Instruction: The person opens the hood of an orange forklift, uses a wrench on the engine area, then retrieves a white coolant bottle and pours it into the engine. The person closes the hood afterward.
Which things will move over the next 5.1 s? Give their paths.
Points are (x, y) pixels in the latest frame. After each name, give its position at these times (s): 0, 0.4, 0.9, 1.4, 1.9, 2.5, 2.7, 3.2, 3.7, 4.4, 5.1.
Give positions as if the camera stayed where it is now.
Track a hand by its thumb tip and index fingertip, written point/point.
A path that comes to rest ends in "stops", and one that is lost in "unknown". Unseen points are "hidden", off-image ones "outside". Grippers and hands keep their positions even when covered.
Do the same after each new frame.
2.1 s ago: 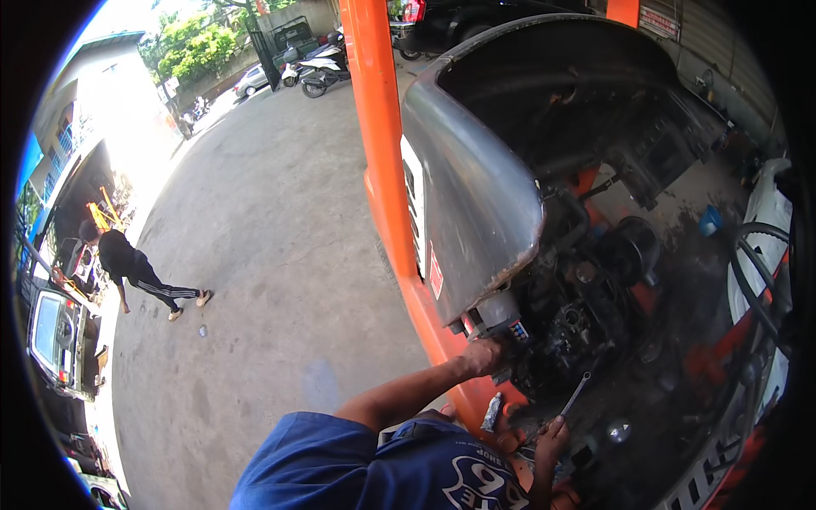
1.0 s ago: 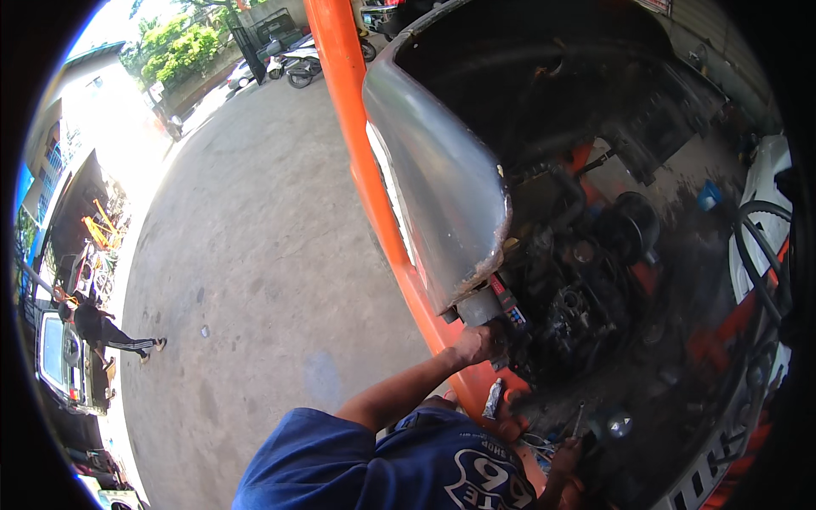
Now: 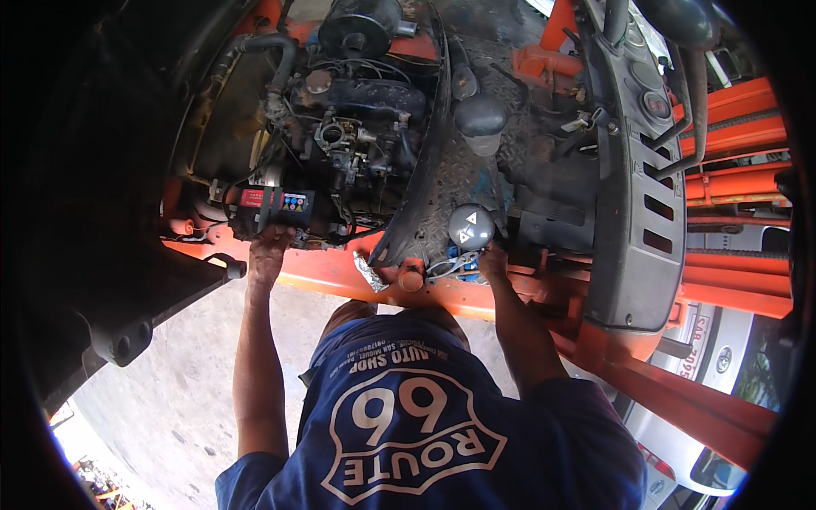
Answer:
small steel wrench: hidden hidden hidden hidden hidden hidden hidden (113, 226) (134, 326) (303, 391) (352, 233)
left hand: (292, 233)/(290, 234) (304, 239)/(300, 226) (323, 231)/(322, 213) (331, 396)/(330, 396) (289, 404)/(293, 401) (236, 387)/(242, 386) (226, 380)/(232, 380) (205, 382)/(210, 381) (186, 367)/(189, 364) (249, 346)/(253, 337) (316, 245)/(308, 220)
right hand: (483, 251)/(482, 244) (483, 252)/(485, 234) (455, 270)/(446, 253) (335, 312)/(328, 303) (129, 262)/(124, 250) (124, 216)/(121, 211) (125, 222)/(120, 219) (114, 226)/(112, 222) (124, 308)/(124, 307) (297, 376)/(301, 365) (366, 250)/(368, 237)

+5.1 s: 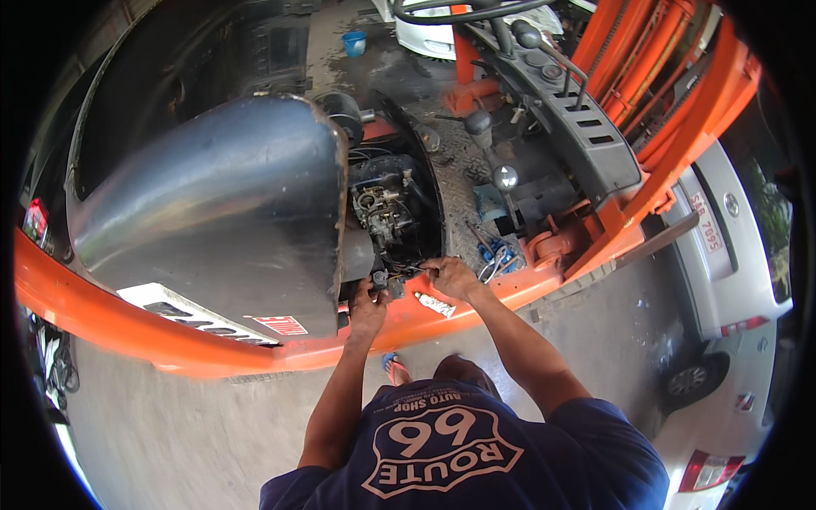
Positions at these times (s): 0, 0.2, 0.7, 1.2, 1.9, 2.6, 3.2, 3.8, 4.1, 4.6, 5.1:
small steel wrench: (413, 268) (407, 260) (396, 266) (402, 272) (396, 270) (393, 270) (396, 269) (398, 270) (393, 269) (471, 224) (456, 231)
right hand: (431, 272)/(426, 266) (419, 261)/(412, 254) (412, 262)/(402, 259) (415, 272)/(401, 265) (417, 273)/(392, 264) (404, 265)/(395, 264) (410, 265)/(393, 261) (408, 270)/(390, 264) (403, 264)/(389, 264) (471, 230)/(469, 225) (485, 248)/(493, 244)

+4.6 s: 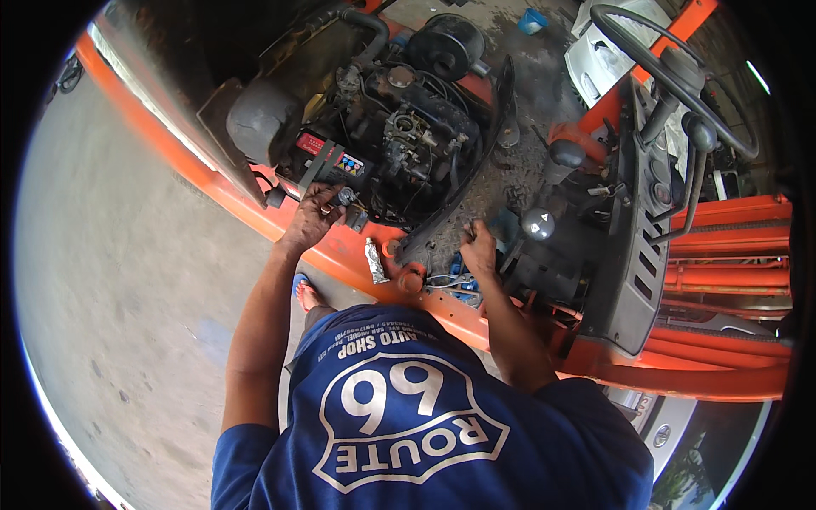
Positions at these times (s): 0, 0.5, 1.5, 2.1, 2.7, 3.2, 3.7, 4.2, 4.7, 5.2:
small steel wrench: (471, 231) (453, 223) (405, 204) hidden hidden hidden hidden hidden (425, 218) (409, 197)
metal pliers: (450, 283) (450, 283) (377, 238) (342, 214) (359, 225) (360, 220) (359, 220) (359, 213) (382, 224) (365, 211)
left hand: (339, 211)/(341, 186) (350, 209)/(351, 184) (393, 241)/(389, 224) (350, 218)/(351, 212) (372, 238)/(378, 232) (360, 221)/(378, 227) (362, 216)/(379, 227) (369, 208)/(393, 218) (384, 212)/(389, 219) (381, 228)/(388, 234)
right hand: (465, 235)/(469, 230) (462, 260)/(471, 263) (392, 213)/(390, 216) (366, 224)/(368, 225) (377, 236)/(378, 237) (371, 238)/(380, 237) (369, 234)/(378, 233) (371, 232)/(375, 229) (423, 223)/(422, 222) (408, 205)/(407, 198)

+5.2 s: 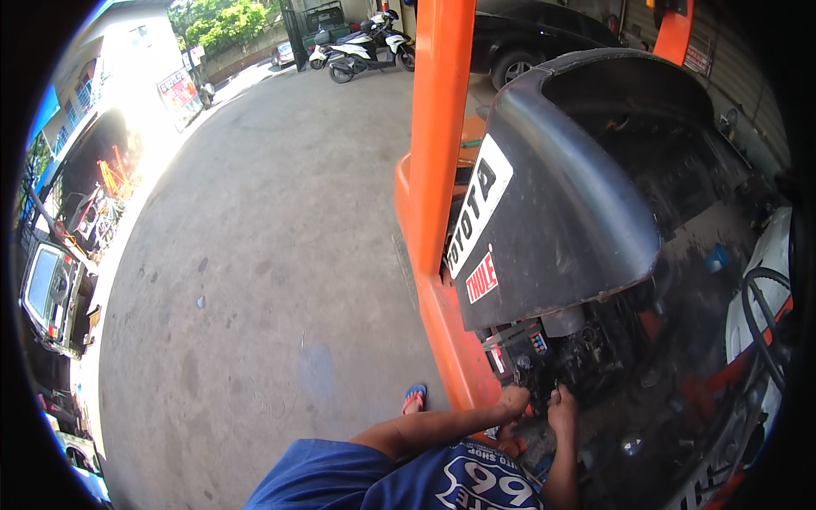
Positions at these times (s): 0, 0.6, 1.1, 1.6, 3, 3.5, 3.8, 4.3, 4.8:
small steel wrench: (557, 389) (534, 381) (534, 381) (544, 372) (530, 374) stops
right hand: (553, 394)/(555, 389) (535, 386)/(534, 373) (533, 390)/(533, 376) (540, 383)/(538, 376) (534, 385)/(533, 367) (525, 382)/(534, 375) (518, 377)/(527, 379) (530, 385)/(530, 389) (534, 381)/(534, 372)

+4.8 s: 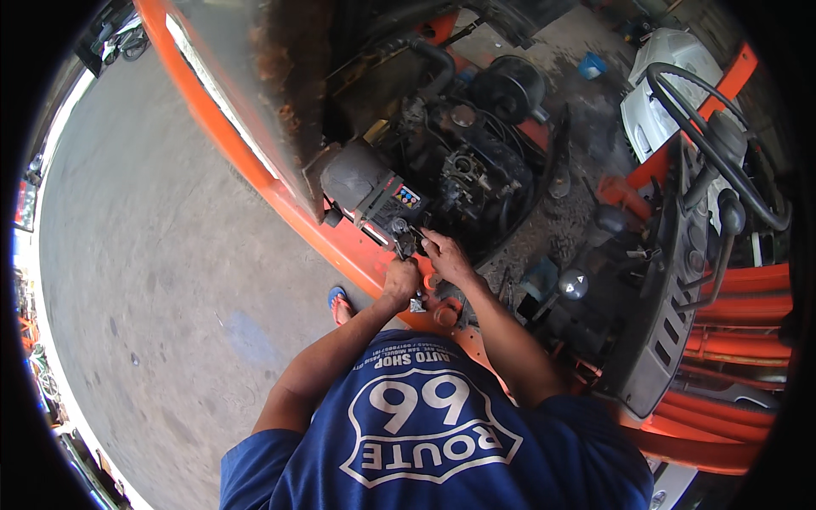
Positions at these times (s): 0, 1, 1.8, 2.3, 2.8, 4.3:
right hand: (426, 239)/(423, 229) (424, 252)/(419, 232) (425, 258)/(417, 225) (427, 254)/(421, 229) (425, 248)/(421, 230) (434, 254)/(426, 227)

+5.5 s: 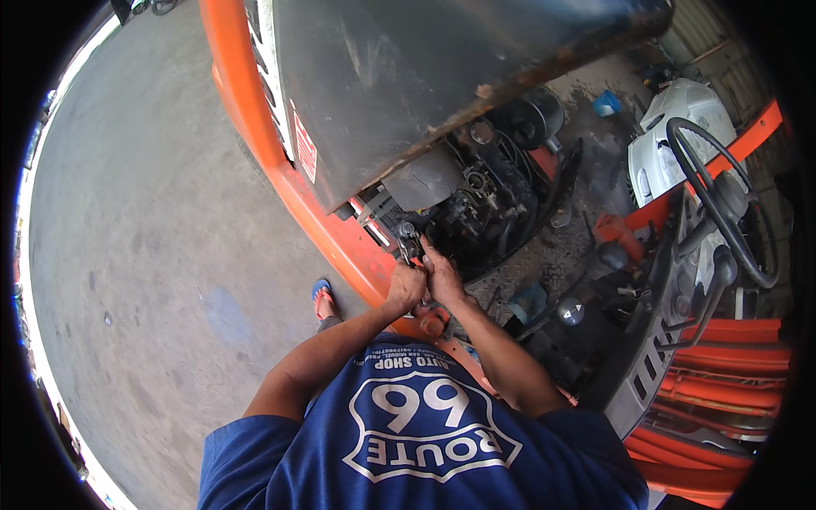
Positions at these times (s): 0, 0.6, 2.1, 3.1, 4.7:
metal pliers: (407, 254) (411, 254) (408, 252) (410, 254) (358, 283)
left hand: (421, 265)/(416, 268) (421, 266)/(415, 272) (417, 271)/(417, 271) (420, 275)/(415, 274) (362, 300)/(364, 301)

